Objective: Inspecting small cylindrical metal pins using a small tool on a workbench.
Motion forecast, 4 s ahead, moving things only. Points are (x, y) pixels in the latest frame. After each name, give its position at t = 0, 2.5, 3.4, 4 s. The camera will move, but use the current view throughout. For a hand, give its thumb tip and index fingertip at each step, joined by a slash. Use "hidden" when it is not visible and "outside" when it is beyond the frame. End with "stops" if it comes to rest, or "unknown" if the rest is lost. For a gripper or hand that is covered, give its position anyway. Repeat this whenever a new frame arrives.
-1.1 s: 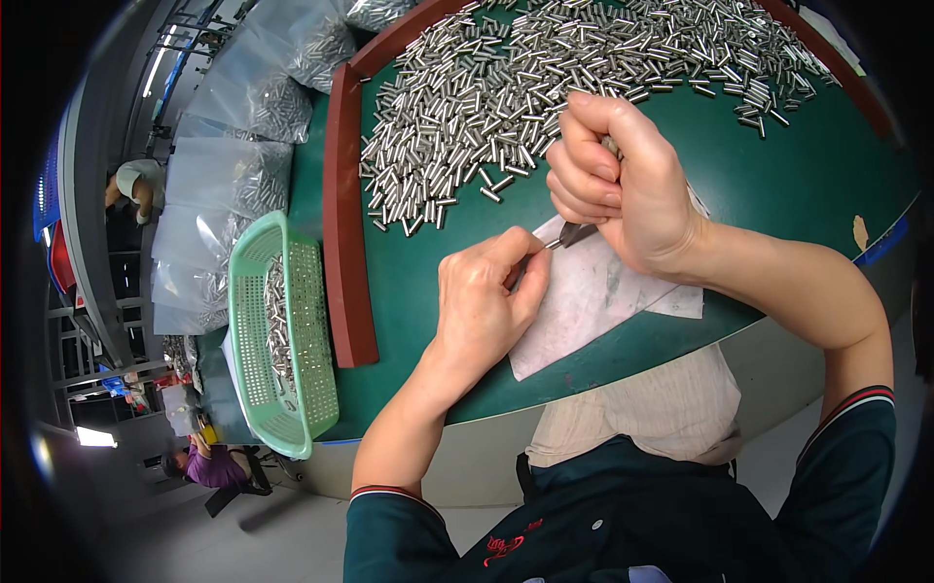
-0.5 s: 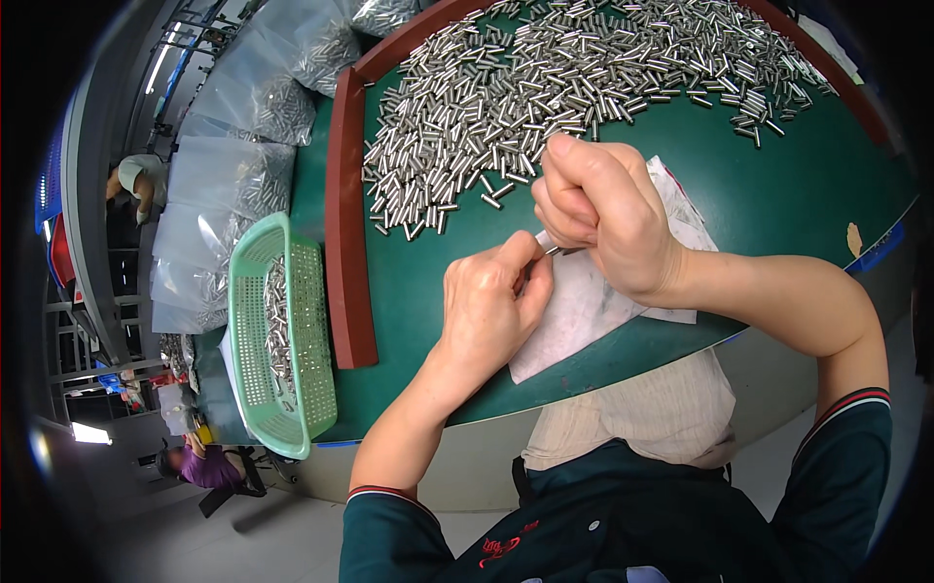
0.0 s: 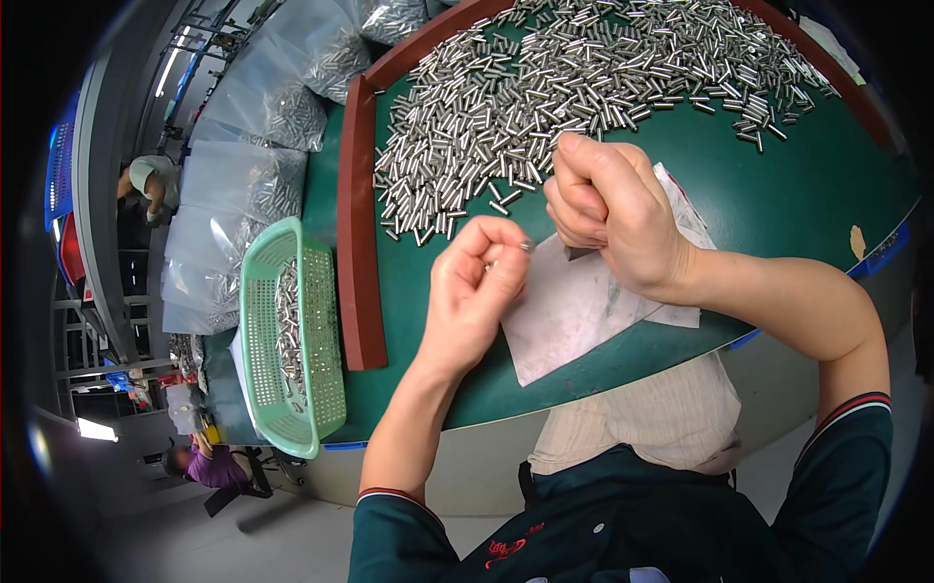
small steel pin: (527, 246) (537, 239) (555, 255) (559, 254)
left hand: (523, 248)/(522, 247) (524, 249)/(514, 246) (547, 264)/(530, 265) (552, 266)/(533, 270)
right hand: (564, 135)/(601, 207) (560, 131)/(599, 193) (576, 115)/(614, 183) (562, 147)/(598, 210)

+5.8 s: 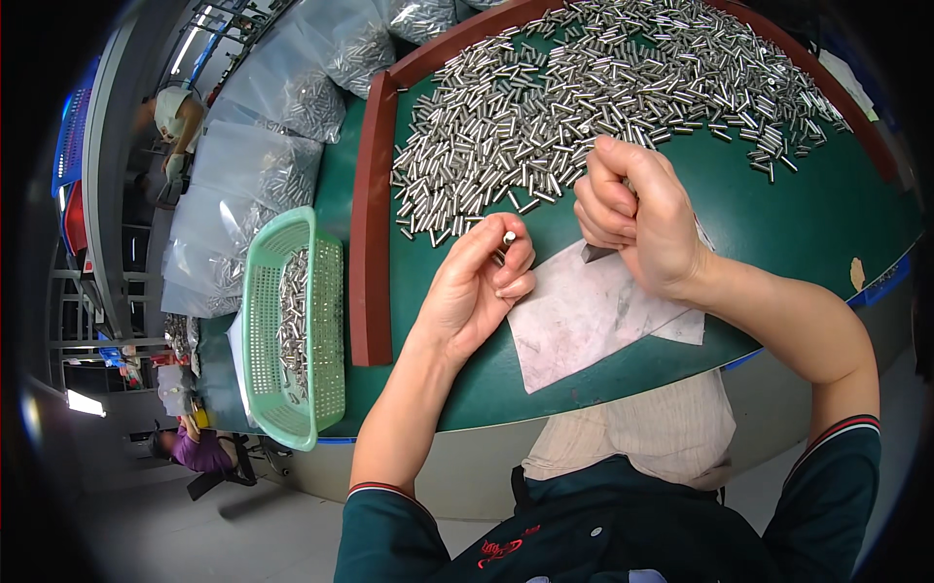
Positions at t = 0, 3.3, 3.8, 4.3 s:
small steel pin: (530, 207) hidden hidden (565, 270)

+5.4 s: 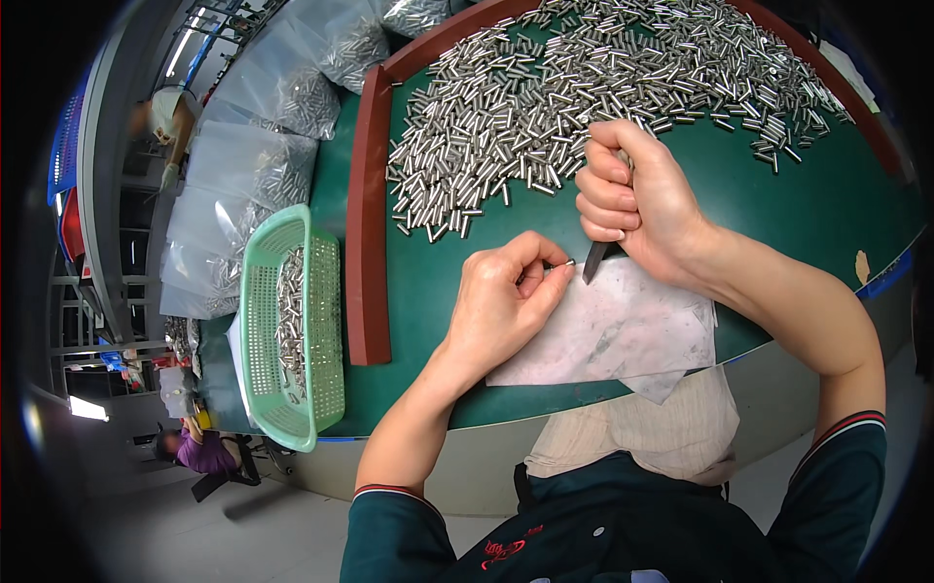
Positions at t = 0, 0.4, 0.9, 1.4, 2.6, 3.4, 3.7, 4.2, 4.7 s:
stained white cloth: (610, 324) (610, 324) (602, 294) (606, 288) (586, 282) stops
small steel pin: (568, 264) (542, 239) (547, 236) (555, 239) (572, 261) (571, 259) (523, 243) hidden hidden
left hand: (557, 274)/(550, 268) (539, 244)/(538, 245) (542, 234)/(544, 244) (550, 241)/(552, 248) (559, 268)/(549, 274) (557, 266)/(547, 272) (507, 232)/(522, 239) (463, 207)/(475, 224) (471, 215)/(468, 213)
right hand: (593, 131)/(631, 176) (588, 134)/(627, 186) (585, 145)/(626, 214) (593, 139)/(627, 212) (603, 128)/(636, 203) (579, 145)/(612, 219) (586, 142)/(621, 214) (586, 134)/(622, 205) (585, 134)/(621, 205)

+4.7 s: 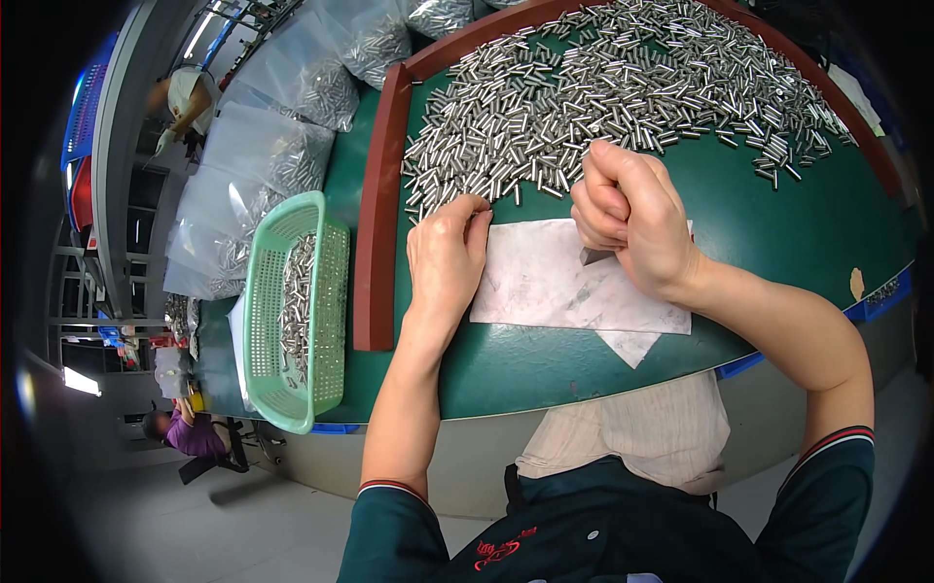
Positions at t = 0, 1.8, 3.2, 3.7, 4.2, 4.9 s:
small steel pin: (479, 213) (571, 255) hidden hidden hidden hidden
small steel pin: (476, 224) (476, 224) (476, 224) (520, 242) (568, 263) (572, 256)
left hand: (482, 213)/(479, 210) (555, 262)/(549, 261) (413, 191)/(429, 227) (478, 220)/(469, 221) (553, 248)/(534, 254) (557, 266)/(548, 265)

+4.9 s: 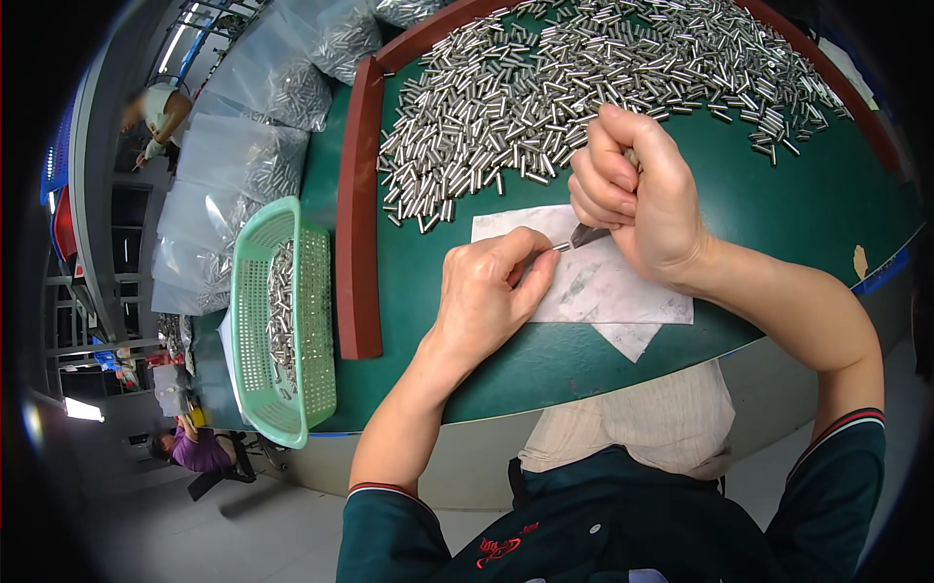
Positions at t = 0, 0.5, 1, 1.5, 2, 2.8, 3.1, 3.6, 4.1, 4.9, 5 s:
small steel pin: (562, 246) (561, 246) (560, 247) (563, 249) (503, 223) hidden hidden hidden hidden hidden hidden
small steel pin: hidden hidden hidden hidden hidden hidden hidden (486, 207) (571, 262) stops
left hand: (546, 257)/(537, 256) (545, 259)/(536, 258) (546, 258)/(536, 261) (556, 253)/(543, 249) (479, 201)/(507, 212) (452, 218)/(429, 225) (455, 223)/(436, 229) (477, 218)/(471, 216) (560, 273)/(549, 270) unknown

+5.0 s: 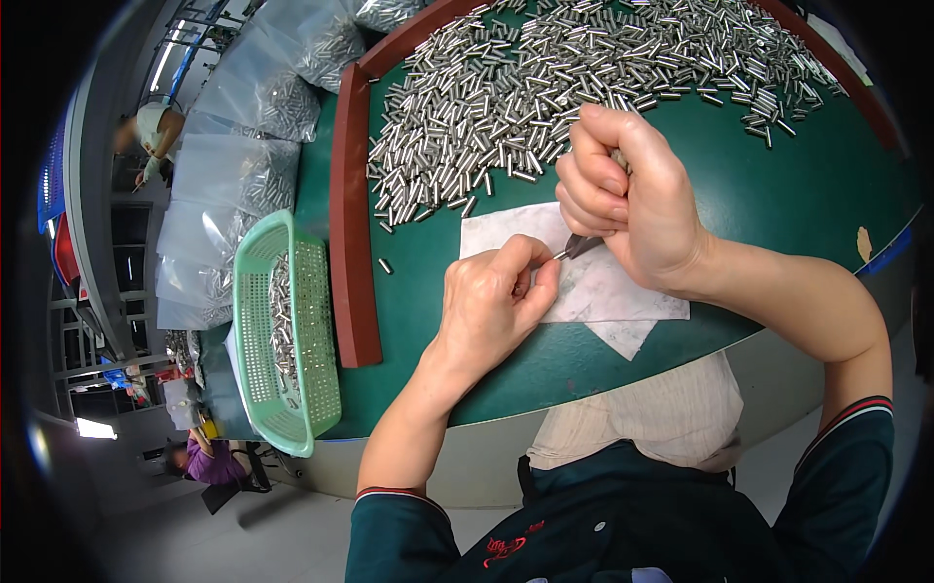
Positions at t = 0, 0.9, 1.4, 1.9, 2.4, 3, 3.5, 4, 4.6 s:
small steel pin: (560, 255) (561, 254) (493, 222) hidden hidden hidden hidden hidden hidden
small steel pin: (385, 265) (385, 265) (385, 265) (382, 269) (379, 271) (474, 223) (556, 246) stops
left hand: (546, 267)/(536, 267) (546, 266)/(535, 270) (477, 221)/(490, 217) (362, 204)/(392, 235) (364, 273)/(364, 256) (465, 234)/(461, 229) (540, 260)/(534, 254) stops

